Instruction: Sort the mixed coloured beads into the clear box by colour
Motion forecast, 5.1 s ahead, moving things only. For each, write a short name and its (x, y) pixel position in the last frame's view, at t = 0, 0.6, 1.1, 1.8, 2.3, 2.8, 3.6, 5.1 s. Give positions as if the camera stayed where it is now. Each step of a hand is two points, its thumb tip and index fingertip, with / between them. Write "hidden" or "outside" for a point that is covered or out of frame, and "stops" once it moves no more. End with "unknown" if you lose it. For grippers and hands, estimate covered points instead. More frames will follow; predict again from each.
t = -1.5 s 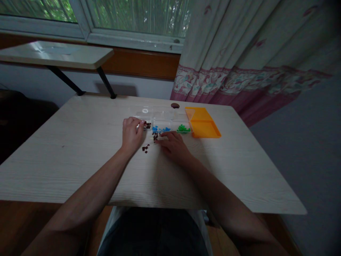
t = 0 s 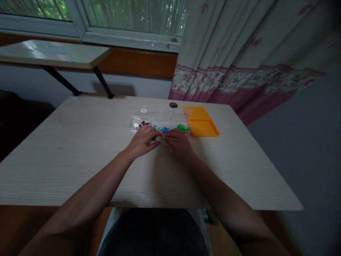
left hand: (161, 143)/(162, 137) (158, 136)/(158, 133) (140, 121)/(139, 119) (149, 128)/(150, 125) (161, 143)/(163, 137) (160, 139)/(161, 137) (139, 121)/(139, 122) (155, 136)/(154, 136)
right hand: (163, 137)/(162, 138) (164, 138)/(160, 138) (164, 144)/(160, 142) (165, 142)/(162, 142) (162, 138)/(162, 138) (162, 137)/(159, 140) (172, 137)/(170, 136) (168, 138)/(167, 138)

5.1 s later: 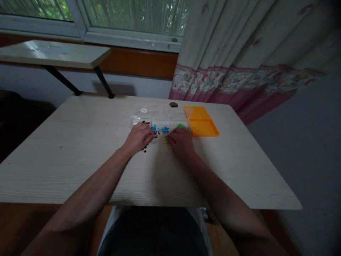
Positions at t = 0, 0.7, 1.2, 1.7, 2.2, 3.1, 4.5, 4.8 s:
left hand: (155, 136)/(154, 136) (140, 120)/(142, 120) (159, 140)/(163, 134) (158, 137)/(159, 135) (148, 124)/(147, 125) stops
right hand: (168, 138)/(167, 138) (167, 137)/(166, 137) (163, 138)/(161, 137) (164, 137)/(160, 136) (159, 142)/(155, 137) (159, 140)/(155, 135) (159, 144)/(153, 140) (148, 156)/(139, 150)

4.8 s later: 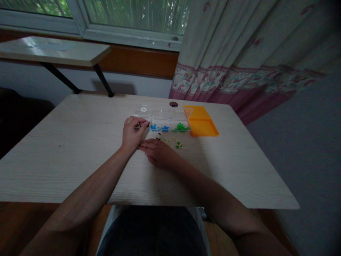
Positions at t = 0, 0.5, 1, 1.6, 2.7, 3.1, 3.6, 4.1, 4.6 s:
small cluster of brown beads: (143, 146) (153, 143) stops
brown bead: hidden hidden hidden hidden (162, 138) (160, 135) (157, 131) hidden hidden
left hand: (148, 123)/(147, 123) (148, 123)/(147, 123) (148, 123)/(147, 124) (138, 122)/(141, 118) (154, 134)/(158, 133) (158, 137)/(161, 138) (156, 133)/(158, 133) (141, 122)/(143, 119) (156, 133)/(158, 134)
right hand: (148, 155)/(139, 149) (162, 141)/(155, 137) (162, 143)/(160, 141) (161, 142)/(159, 143) (163, 141)/(163, 140) (163, 137)/(161, 137) (164, 138)/(161, 133) (163, 140)/(162, 140) (162, 137)/(162, 137)

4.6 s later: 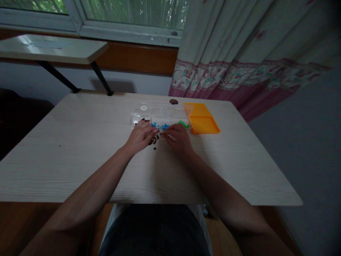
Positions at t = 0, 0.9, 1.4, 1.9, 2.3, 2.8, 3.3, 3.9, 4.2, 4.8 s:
brown bead: hidden hidden (162, 134) (160, 133) (144, 122) hidden hidden hidden hidden hidden
brown bead: hidden hidden hidden hidden hidden (160, 137) (160, 135) (157, 133) (156, 131) hidden
left hand: (157, 132)/(158, 132) (142, 119)/(142, 120) (148, 125)/(151, 123) (158, 135)/(159, 135) (144, 120)/(143, 123) (143, 122)/(145, 119) (159, 138)/(160, 136) (157, 135)/(157, 133) (155, 133)/(156, 131) (139, 121)/(141, 114)
right hand: (163, 135)/(162, 135) (167, 135)/(165, 134) (165, 135)/(164, 136) (162, 134)/(161, 135) (160, 139)/(158, 138) (162, 139)/(160, 138) (162, 134)/(161, 134) (162, 136)/(158, 133) (162, 137)/(157, 130) (163, 138)/(162, 138)

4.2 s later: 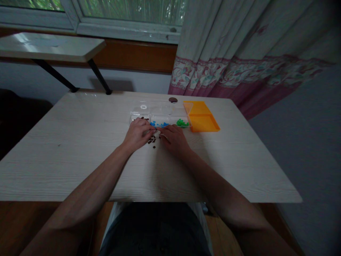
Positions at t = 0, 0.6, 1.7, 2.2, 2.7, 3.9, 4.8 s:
brown bead: hidden hidden hidden (159, 136) (160, 133) (160, 131) (154, 126)
left hand: (154, 131)/(155, 130) (138, 119)/(140, 113) (149, 122)/(148, 122) (141, 119)/(141, 118) (140, 119)/(143, 114) (158, 134)/(161, 132) (153, 126)/(152, 127)
right hand: (162, 136)/(157, 128) (162, 137)/(161, 137) (158, 141)/(155, 138) (160, 136)/(159, 136) (161, 133)/(161, 133) (161, 132)/(160, 133) (158, 140)/(156, 139)

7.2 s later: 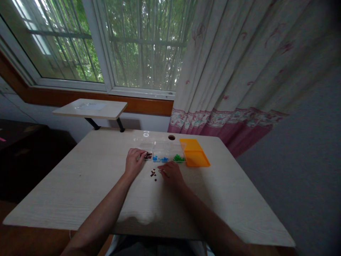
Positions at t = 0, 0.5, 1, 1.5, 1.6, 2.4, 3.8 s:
brown bead: (156, 180) (156, 180) (156, 180) (156, 180) (156, 180) (155, 178) (159, 167)
left hand: (146, 153)/(147, 153) (143, 152)/(141, 154) (151, 159)/(152, 159) (158, 166)/(158, 169) (159, 166)/(158, 169) (144, 154)/(144, 153) (159, 166)/(158, 171)
right hand: (160, 170)/(158, 168) (156, 177)/(156, 176) (158, 172)/(158, 172) (162, 167)/(160, 168) (162, 167)/(160, 168) (156, 179)/(155, 178) (162, 171)/(158, 168)

